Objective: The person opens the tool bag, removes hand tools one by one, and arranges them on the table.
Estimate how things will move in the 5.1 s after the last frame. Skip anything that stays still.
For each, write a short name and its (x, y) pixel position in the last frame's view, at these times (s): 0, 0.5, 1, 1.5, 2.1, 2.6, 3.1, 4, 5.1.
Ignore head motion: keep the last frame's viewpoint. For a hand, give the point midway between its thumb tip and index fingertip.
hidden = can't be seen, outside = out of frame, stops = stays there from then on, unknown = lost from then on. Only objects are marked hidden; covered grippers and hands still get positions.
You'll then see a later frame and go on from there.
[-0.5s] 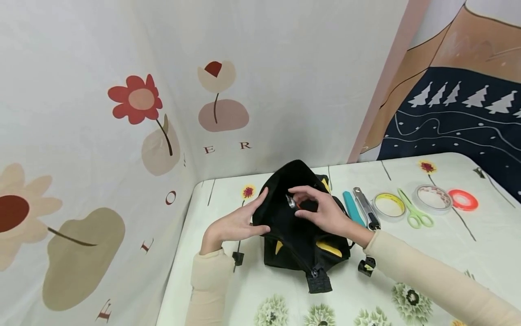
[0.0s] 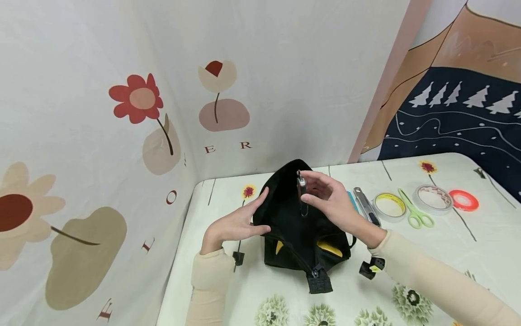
black and orange utility knife: (303, 195) (323, 184) (356, 176) (386, 176) (412, 171) (436, 172) (457, 174) (490, 184) (489, 197)
right hand: (294, 186) (318, 171) (352, 161) (383, 161) (410, 157) (437, 158) (461, 157) (493, 168) (491, 179)

